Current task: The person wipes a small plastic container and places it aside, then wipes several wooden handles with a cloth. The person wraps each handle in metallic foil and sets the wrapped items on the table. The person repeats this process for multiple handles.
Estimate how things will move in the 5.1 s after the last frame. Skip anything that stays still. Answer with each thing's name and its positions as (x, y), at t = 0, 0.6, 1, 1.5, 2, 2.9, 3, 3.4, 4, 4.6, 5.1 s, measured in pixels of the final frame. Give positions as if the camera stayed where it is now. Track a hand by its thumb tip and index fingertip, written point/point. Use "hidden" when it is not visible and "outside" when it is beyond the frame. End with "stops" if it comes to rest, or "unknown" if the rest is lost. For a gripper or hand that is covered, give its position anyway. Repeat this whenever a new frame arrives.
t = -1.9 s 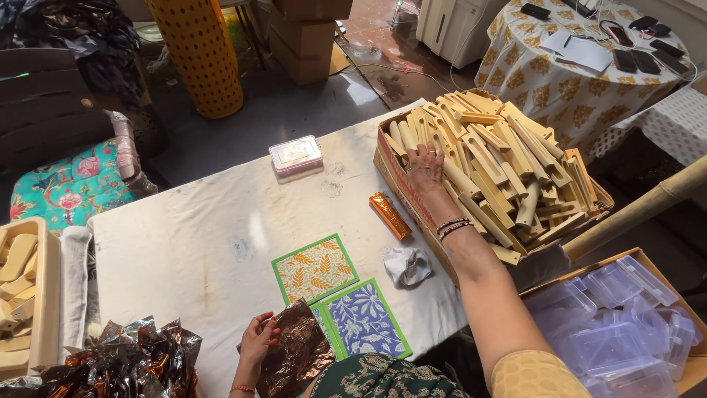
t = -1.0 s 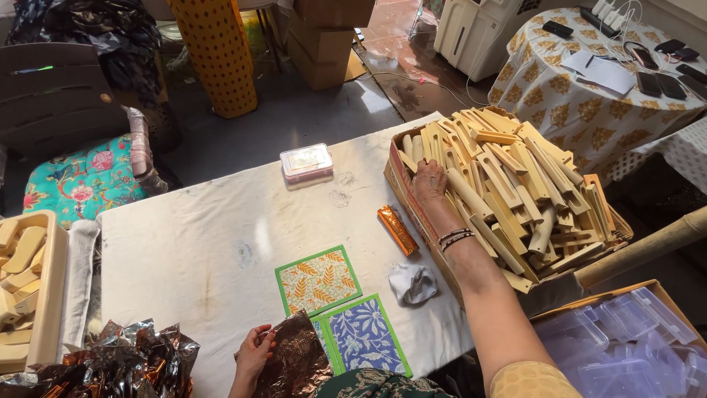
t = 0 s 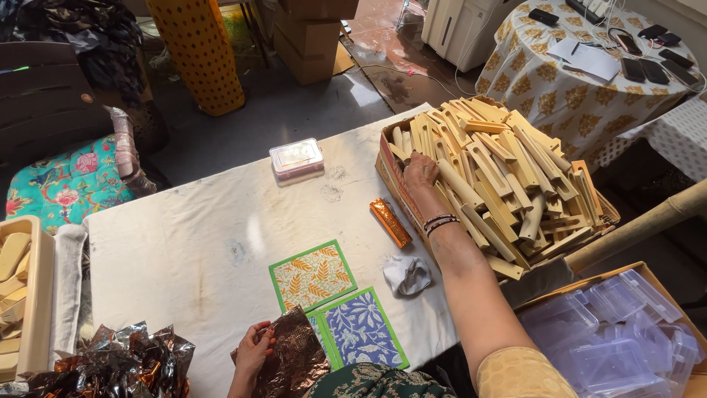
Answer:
copper and silver foil sheet: (289, 354) (283, 352) (273, 366) (281, 366) (274, 351) (273, 352) (271, 355) (264, 395) stops
small white cloth: (407, 275) (407, 275) (407, 275) (407, 275) (407, 275) (407, 275) (407, 275) (407, 275) (411, 286) (301, 318) (344, 305)
half-round wooden handle piece: (399, 154) (399, 155) (377, 180) (346, 212) (343, 213) (347, 238) (344, 250) (337, 281) (317, 298) (315, 300) (314, 303)
half-round wooden handle piece: hidden hidden (403, 191) (336, 292) (286, 347) stops
left hand: (272, 327)/(271, 323) (268, 331)/(267, 328) (274, 323)/(274, 318) (287, 326)/(287, 321) (303, 373)/(285, 331) (303, 370)/(287, 327) (303, 368)/(287, 326) (297, 335)/(284, 311) (308, 323)/(302, 310) (302, 290)/(317, 292) (312, 323)/(301, 305)
right hand: (423, 166)/(419, 166) (410, 162)/(407, 159) (412, 183)/(412, 178) (354, 268)/(355, 263) (361, 218)/(346, 202) (345, 238)/(348, 237) (341, 249)/(345, 248) (345, 288)/(342, 276) (381, 291)/(385, 268) (314, 301)/(314, 291) (348, 291)/(350, 284)

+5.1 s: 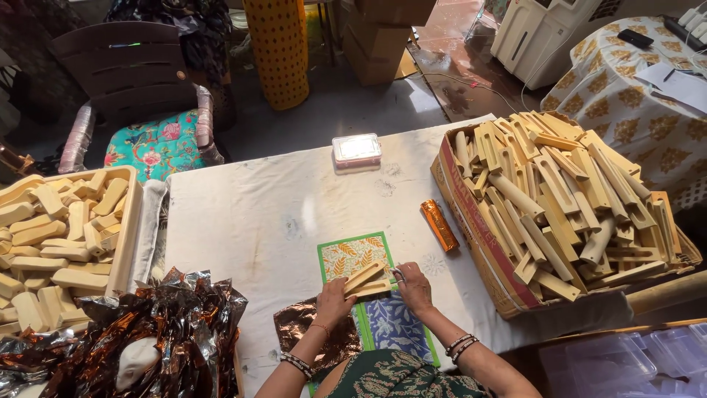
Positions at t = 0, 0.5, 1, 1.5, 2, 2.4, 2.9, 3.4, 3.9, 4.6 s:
small white cloth: (399, 276) (422, 274) (376, 220) (364, 223) (365, 237) (371, 257) (338, 253) (334, 253) (361, 239) (361, 262)
half-round wooden handle piece: (362, 276) (358, 271) (366, 245) (359, 247) (354, 212) (350, 264) (371, 242) (371, 239) (352, 232) (344, 274)
left hand: (356, 296)/(347, 278) (347, 280)/(342, 279) (355, 246)/(362, 254) (352, 244)/(359, 250) (355, 249)/(346, 241) (343, 283)/(337, 271) (360, 279)/(355, 269) (359, 275)/(354, 268) (360, 267)/(346, 246) (334, 283)/(330, 273)
right hand: (395, 273)/(397, 267) (421, 273)/(421, 266) (377, 208)/(378, 217) (366, 217)/(366, 221) (345, 224)/(350, 217) (371, 278)/(368, 263) (343, 253)/(348, 248) (357, 241)/(356, 238) (360, 218)/(356, 229) (358, 285)/(369, 272)

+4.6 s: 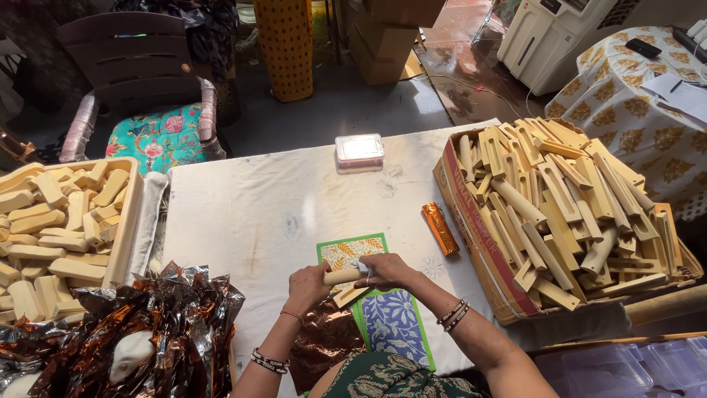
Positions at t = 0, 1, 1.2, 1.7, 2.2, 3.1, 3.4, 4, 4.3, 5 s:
small white cloth: (363, 268) (381, 234) (351, 267) (386, 236) (353, 270) (370, 259) (379, 255) (351, 281) (362, 268) (358, 260)
half-round wooden handle piece: (342, 276) (319, 283) (321, 284) (319, 289) hidden hidden (307, 300) hidden hidden (323, 282)
half-round wooden handle piece: (353, 293) (363, 266) (382, 252) (372, 247) (347, 274) (359, 274) (351, 248) (351, 289) (350, 276) (360, 279)
left hand: (332, 285)/(328, 275) (353, 266)/(355, 264) (364, 271)/(364, 273) (354, 257)/(363, 255) (338, 267)/(344, 243) (352, 290)/(351, 272) (358, 278)/(341, 259) (344, 291)/(346, 265) (346, 281)/(336, 276) (353, 295)/(355, 280)
right hand: (356, 289)/(368, 275) (369, 239)/(376, 231) (357, 270)/(350, 260) (398, 217)/(385, 220) (347, 281)/(356, 274) (363, 245)/(372, 252) (386, 232)/(370, 244) (353, 300)/(364, 292) (362, 287)/(367, 273) (365, 250)/(374, 257)

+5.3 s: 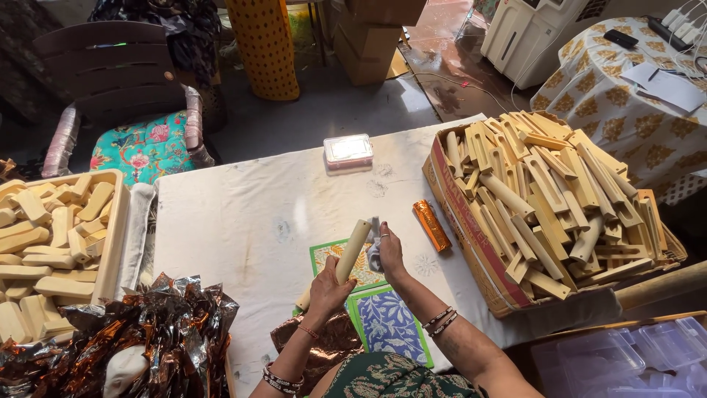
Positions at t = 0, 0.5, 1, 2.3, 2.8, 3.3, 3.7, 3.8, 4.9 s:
copper and silver foil sheet: (317, 343) (317, 343) (317, 343) (317, 343) (317, 343) (344, 321) stops
small white cloth: (376, 250) (351, 280) (357, 248) (349, 287) (364, 279) (365, 295) (399, 275) (396, 269) (377, 259)
half-round wooden handle piece: (308, 295) (314, 289) (319, 283) (329, 270) (326, 277) (325, 280) (318, 276) (312, 272) (339, 259)
half-round wooden handle piece: (352, 251) (340, 278) (324, 264) (344, 291) (317, 269) (318, 276) (309, 275) (305, 273) (351, 254)
left hand: (355, 282)/(340, 266) (331, 271)/(338, 245) (310, 280)/(310, 278) (334, 295)/(334, 288) (313, 286)/(305, 279) (321, 295)/(308, 286) (309, 296)/(298, 285) (306, 292)/(295, 281) (358, 285)/(352, 271)
right hand: (384, 223)/(369, 229) (342, 282)/(348, 274) (357, 261)/(365, 260) (347, 303)/(350, 298) (364, 290)/(363, 279) (368, 308)/(364, 297) (395, 276)/(403, 259) (395, 291)/(393, 271) (383, 239)/(372, 244)

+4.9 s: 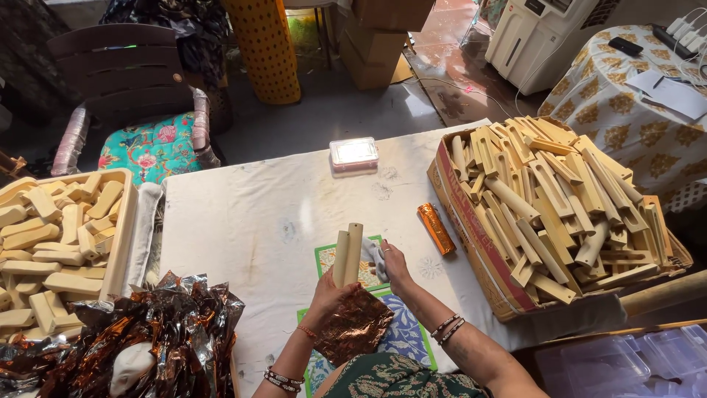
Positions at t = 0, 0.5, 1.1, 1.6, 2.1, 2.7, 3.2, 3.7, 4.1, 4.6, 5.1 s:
copper and silver foil sheet: (348, 325) (348, 325) (348, 325) (348, 325) (348, 325) (348, 325) (348, 325) (348, 325) (348, 325) (345, 323) (340, 263)
small white cloth: (378, 261) (362, 288) (355, 300) (422, 267) (425, 279) stops
half-round wooden handle piece: (340, 261) (344, 253) (333, 278) (316, 265) (351, 285) (340, 255) (340, 254) (350, 288) (373, 280) (408, 270) (418, 264)
half-round wooden handle piece: (352, 255) (332, 261) (284, 249) (261, 262) (301, 255) (328, 259) (335, 256) (346, 292) (369, 280) (404, 270) (414, 262)
left hand: (359, 286)/(353, 273) (339, 289)/(343, 277) (316, 258)/(310, 255) (291, 258)/(282, 262) (331, 262)/(325, 265) (319, 257)/(334, 252) (329, 263)/(340, 258) (338, 267)/(338, 259) (359, 296)/(347, 275) (350, 333)/(333, 307) (330, 280)/(327, 271)
right hand: (384, 240)/(373, 246) (346, 269)/(345, 265) (349, 279)/(339, 288) (408, 283)/(419, 266) (361, 262)/(350, 277) (345, 270)/(343, 254) (341, 274)/(344, 251) (352, 300)/(346, 292) (372, 295)/(370, 275) (401, 279)/(406, 270) (408, 269)/(412, 266)

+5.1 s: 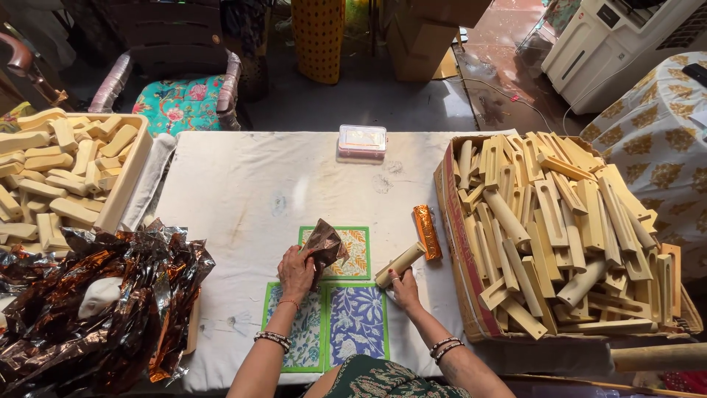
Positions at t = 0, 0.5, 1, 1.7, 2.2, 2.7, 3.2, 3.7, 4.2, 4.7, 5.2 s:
copper and silver foil sheet: (323, 247) (312, 228) (342, 191) (344, 179) (338, 211) (330, 238) (330, 236) (334, 235) (329, 233) (327, 238) (327, 239)
half-round wooden handle piece: (402, 266) (403, 267) (402, 265) (407, 266) (406, 265) (352, 239) (328, 254) (327, 252) (327, 254) (329, 260) hidden
half-round wooden handle piece: (399, 263) (400, 263) (400, 261) (405, 262) (405, 261) (348, 240) (326, 258) (326, 256) (326, 258) (329, 263) hidden
left hand: (311, 260)/(310, 251) (294, 236)/(306, 228) (311, 245)/(302, 237) (349, 226)/(342, 209) (324, 270)/(327, 249) (314, 282)/(319, 273) (307, 275)/(309, 269) (313, 264)/(315, 261) (313, 258)/(315, 251) stops
right hand: (390, 269)/(396, 267) (392, 265)/(395, 267) (391, 263)/(396, 268) (396, 264)/(399, 269) (397, 262)/(400, 266) (354, 256)/(361, 246) (343, 260)/(342, 254) (342, 263)/(336, 247) (338, 270)/(336, 248) (349, 264)/(339, 255) (350, 257)/(351, 252)

